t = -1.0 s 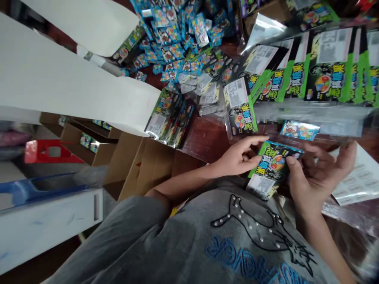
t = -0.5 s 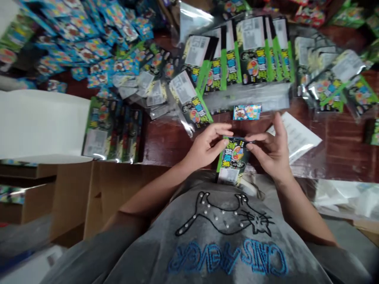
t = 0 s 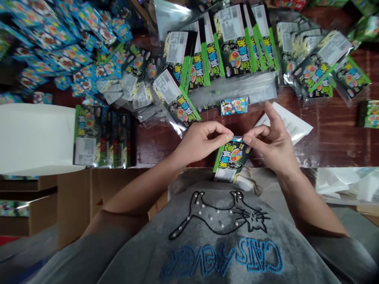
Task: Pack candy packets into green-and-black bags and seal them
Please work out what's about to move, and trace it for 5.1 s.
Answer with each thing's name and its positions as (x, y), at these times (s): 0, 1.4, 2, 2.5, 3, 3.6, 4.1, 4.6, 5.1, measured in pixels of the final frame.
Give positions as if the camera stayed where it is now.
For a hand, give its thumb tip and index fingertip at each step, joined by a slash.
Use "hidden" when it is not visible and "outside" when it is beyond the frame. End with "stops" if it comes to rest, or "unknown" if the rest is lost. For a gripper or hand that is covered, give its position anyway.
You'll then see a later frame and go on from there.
green-and-black candy bag: (232, 159) (85, 134) hidden hidden hidden hidden hidden hidden hidden
stack of filled candy bags: (102, 137) (114, 139) (123, 153) (116, 160) outside (44, 156) (42, 143) stops
white cardboard display box: (41, 138) (41, 138) (41, 138) (41, 138) (35, 146) (83, 156) (72, 150) (59, 149) (59, 149)
green-and-black candy bag: (176, 100) (176, 100) (176, 100) (176, 100) (176, 100) (176, 100) (176, 100) (175, 99) (178, 111)
left hand: (233, 139)/(232, 138) (146, 170)/(102, 160) (130, 183)/(90, 179) (136, 172)/(104, 167) (94, 163)/(99, 158) (111, 184)/(117, 177) (112, 181)/(113, 177) (141, 132)/(136, 121) (160, 95)/(169, 101)
right hand: (244, 139)/(263, 101) (76, 108)/(81, 99) (99, 124)/(122, 126) (110, 172)/(73, 132) (22, 146)/outside (38, 154)/(40, 147) (94, 118)/(59, 90) (177, 88)/(179, 79) (198, 126)/(207, 140)

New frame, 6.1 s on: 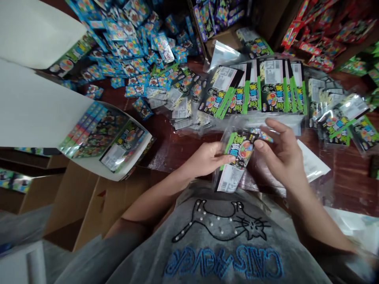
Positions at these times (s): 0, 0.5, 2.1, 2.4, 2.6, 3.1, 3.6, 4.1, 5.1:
green-and-black candy bag: (235, 160) (234, 152) (205, 152) (207, 143) stops
blue candy packet: (262, 135) (262, 135) (262, 133) (247, 143) (246, 145) stops
purple candy packet: hidden hidden hidden hidden hidden hidden (278, 42) (277, 148) (276, 152)
red candy packet: hidden hidden hidden hidden hidden hidden hidden (314, 47) (298, 165)
left hand: (236, 160)/(238, 156) (233, 148)/(225, 138) (184, 147)/(183, 142) (214, 89)/(212, 59) (230, 25)/(240, 9) (249, 0)/(235, 18) (274, 61)/(277, 58) (275, 167)/(283, 134) (252, 171)/(281, 140)
right hand: (256, 144)/(255, 134) (242, 140)/(243, 141) (245, 150)/(249, 136) (250, 147)/(256, 136) (247, 151)/(256, 134) (304, 122)/(311, 107) (330, 102)/(346, 85) (332, 40)/(322, 45) (275, 175)/(301, 148)

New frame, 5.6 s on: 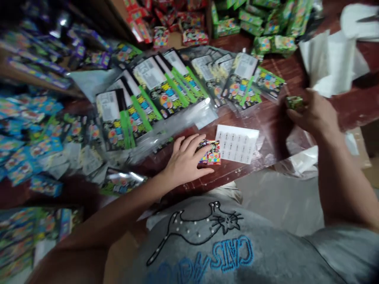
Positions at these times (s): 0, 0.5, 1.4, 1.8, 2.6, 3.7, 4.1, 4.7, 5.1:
green-and-black candy bag: (126, 183) (132, 188) (146, 205) (153, 198) (154, 195) (164, 186) (165, 185) (172, 185) (180, 179)
blue candy packet: (186, 155) (186, 155) (185, 185) (183, 179) hidden hidden hidden hidden hidden
purple candy packet: (205, 152) (201, 152) (189, 185) (187, 180) (183, 181) hidden hidden hidden hidden
red candy packet: (214, 153) (214, 153) (214, 153) (214, 153) (203, 173) (198, 167) hidden hidden hidden
green candy packet: (296, 103) (233, 158) (233, 154) (233, 154) (233, 154) (233, 154) (233, 154) (206, 168) (183, 142)
left hand: (209, 169)/(209, 148) (140, 204)/(163, 188) (169, 204)/(159, 178) (173, 200)/(167, 176) (177, 197)/(170, 173) (183, 190)/(173, 168) (185, 187)/(175, 166) (195, 187)/(183, 164) (183, 166)/(161, 144)
right hand: (287, 108)/(305, 89) (211, 160)/(226, 128) (185, 200)/(169, 176) (194, 194)/(177, 169) (194, 198)/(181, 168) (197, 186)/(191, 166) (206, 185)/(192, 158) (212, 179)/(192, 163) (191, 166)/(184, 138)

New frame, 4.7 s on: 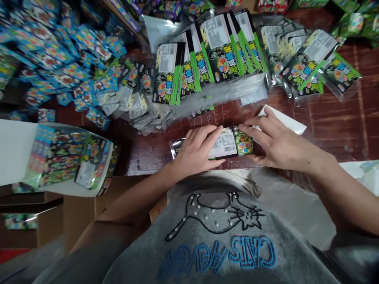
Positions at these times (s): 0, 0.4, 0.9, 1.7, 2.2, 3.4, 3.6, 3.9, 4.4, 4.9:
green-and-black candy bag: (208, 144) (225, 138) (223, 157) (232, 158) (233, 144) (236, 147) (236, 147) (236, 147) (236, 147) (233, 163)
green candy packet: (243, 141) (233, 104) hidden hidden hidden hidden hidden hidden hidden hidden
white sticker sheet: (283, 124) (283, 124) (283, 124) (283, 124) (283, 124) (296, 130) (292, 133) (291, 132) (291, 132) (287, 139)
left hand: (223, 158)/(226, 128) (224, 130)/(211, 101) (219, 138)/(219, 133) (234, 133)/(231, 134) (235, 133)/(230, 130) (284, 111)/(270, 118) (278, 125)/(277, 122) (276, 141)/(289, 138) (280, 140)/(291, 137) (228, 138)/(235, 139)
right hand: (247, 153)/(236, 128) (238, 129)/(242, 97) (237, 142)/(237, 129) (247, 136)/(246, 138) (249, 141)/(248, 138) (309, 127)/(301, 133) (297, 129)/(295, 131) (303, 130)/(303, 124) (321, 129)/(319, 131) (260, 141)/(261, 108)

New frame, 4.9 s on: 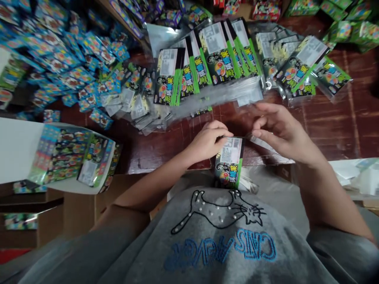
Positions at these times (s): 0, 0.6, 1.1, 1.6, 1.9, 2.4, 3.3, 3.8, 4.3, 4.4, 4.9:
green-and-black candy bag: (229, 162) (224, 163) (201, 122) (209, 149) (205, 157) (212, 156) (219, 152) (219, 155) (209, 159) (201, 158) (122, 156)
left hand: (225, 138)/(231, 138) (225, 142)/(223, 135) (179, 129)/(169, 109) (198, 136)/(194, 126) (197, 136)/(201, 136) (211, 136)/(211, 136) (217, 130)/(217, 131) (218, 140)/(218, 139) (217, 146)/(217, 137) (204, 144)/(203, 131) (115, 134)/(120, 129)
right hand: (253, 139)/(253, 109) (231, 139)/(224, 116) (239, 135)/(261, 104) (217, 133)/(236, 110) (217, 139)/(226, 110) (225, 137)/(237, 101) (229, 130)/(234, 107) (236, 143)/(237, 131) (222, 141)/(213, 134) (214, 140)/(201, 129) (162, 112)/(159, 91)

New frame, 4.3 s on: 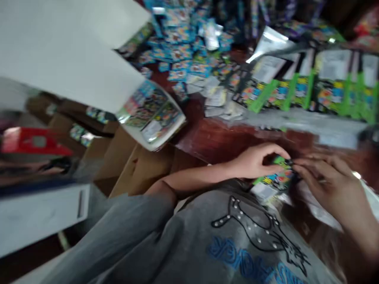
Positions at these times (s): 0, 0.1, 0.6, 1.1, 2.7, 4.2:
green-and-black candy bag: (272, 180) (266, 175) (185, 131) (181, 126) stops
green-and-black candy bag: (259, 81) (259, 81) (257, 83) (243, 125) (279, 103) (251, 144)
left hand: (282, 169)/(288, 161) (268, 160)/(274, 148) (189, 110)/(191, 106) (246, 112)/(247, 118) (232, 74)/(217, 49) (255, 141)/(256, 138)
right hand: (295, 170)/(288, 158) (286, 164)/(278, 147) (234, 109)/(242, 90) (242, 166)/(234, 152) (272, 109)/(275, 107) unknown

